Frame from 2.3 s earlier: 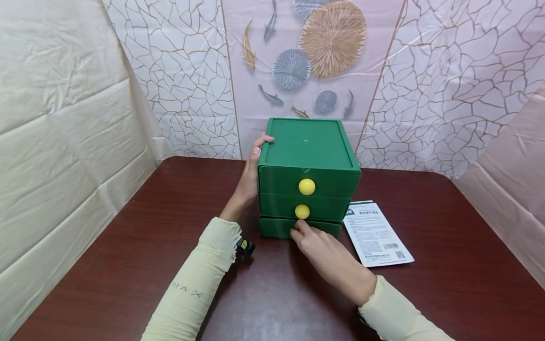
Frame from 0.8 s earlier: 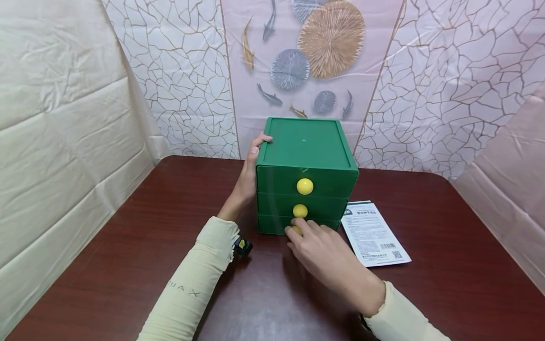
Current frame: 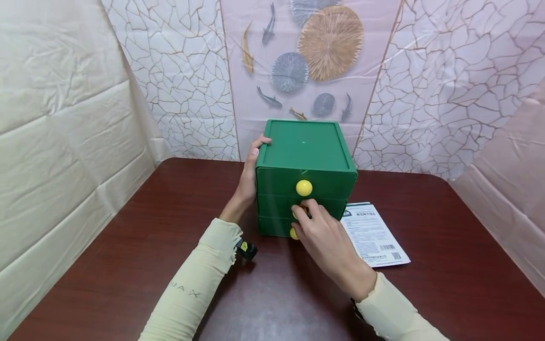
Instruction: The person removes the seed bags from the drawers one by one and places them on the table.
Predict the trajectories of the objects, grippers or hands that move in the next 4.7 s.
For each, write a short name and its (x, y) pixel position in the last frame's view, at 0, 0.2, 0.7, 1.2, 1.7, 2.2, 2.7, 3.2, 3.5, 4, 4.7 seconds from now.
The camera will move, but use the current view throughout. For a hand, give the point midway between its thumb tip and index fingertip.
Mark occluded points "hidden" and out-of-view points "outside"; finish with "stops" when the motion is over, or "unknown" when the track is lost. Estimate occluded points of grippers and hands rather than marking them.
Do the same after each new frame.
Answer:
green drawer with yellow knob: (300, 207) (300, 208) (300, 208) (300, 207) (299, 211) (301, 215) (303, 226) (303, 234) (303, 239) (304, 247) (304, 250)
right hand: (298, 217) (298, 216) (297, 214) (298, 213) (298, 218) (300, 229) (309, 242) (311, 250) (313, 259) (309, 276) (305, 284)

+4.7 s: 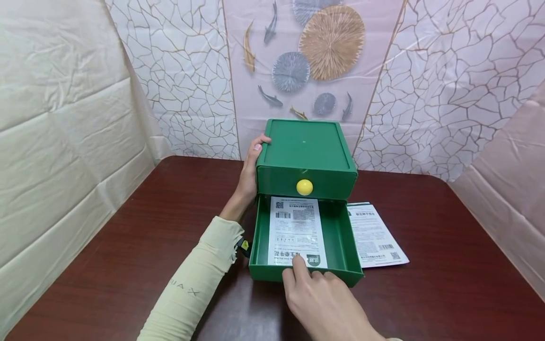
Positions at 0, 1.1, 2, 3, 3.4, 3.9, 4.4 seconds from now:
right hand: (305, 283) (321, 235) (317, 233) (314, 234) (315, 233) (315, 231) (316, 227)

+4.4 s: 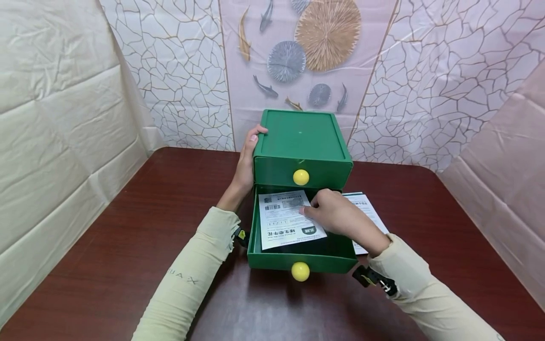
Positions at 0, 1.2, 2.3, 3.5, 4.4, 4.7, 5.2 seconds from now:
white printed seed bag: (290, 219) (304, 225) (327, 242) (355, 249) (377, 238) (380, 235) (380, 219)
right hand: (313, 217) (324, 212) (347, 228) (371, 233) (390, 222) (394, 221) (394, 207)

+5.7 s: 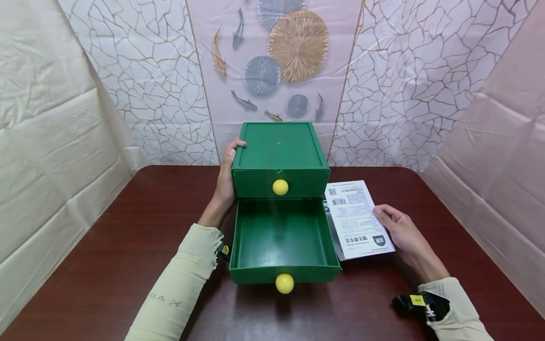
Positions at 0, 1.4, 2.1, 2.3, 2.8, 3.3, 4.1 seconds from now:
right hand: (374, 208) (380, 219) (377, 230) (376, 230) (378, 221) (376, 208) (340, 247)

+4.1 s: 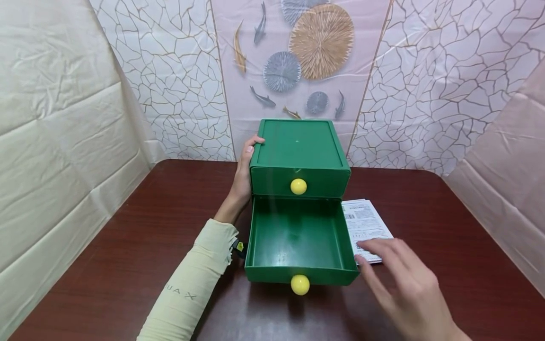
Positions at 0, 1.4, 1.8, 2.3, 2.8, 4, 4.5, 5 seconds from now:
green drawer with yellow knob: (300, 246) (298, 246) (298, 246) (298, 242) (298, 233) (296, 215) (295, 210) (295, 207)
right hand: (363, 253) (291, 304) (290, 301) (299, 279) (301, 258) (295, 228) (295, 219) (295, 217)

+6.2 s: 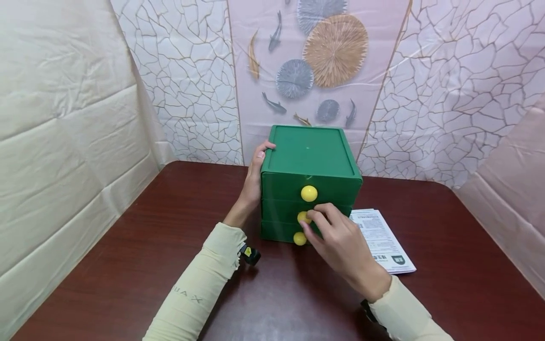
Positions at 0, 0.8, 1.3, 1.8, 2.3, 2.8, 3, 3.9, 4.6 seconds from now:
green drawer with yellow knob: (310, 189) (310, 189) (309, 190) (310, 195) (312, 200) (312, 209) (312, 215) (315, 229) (314, 237)
right hand: (310, 219) (306, 198) (308, 199) (309, 204) (311, 211) (311, 224) (310, 232) (315, 264) (313, 284)

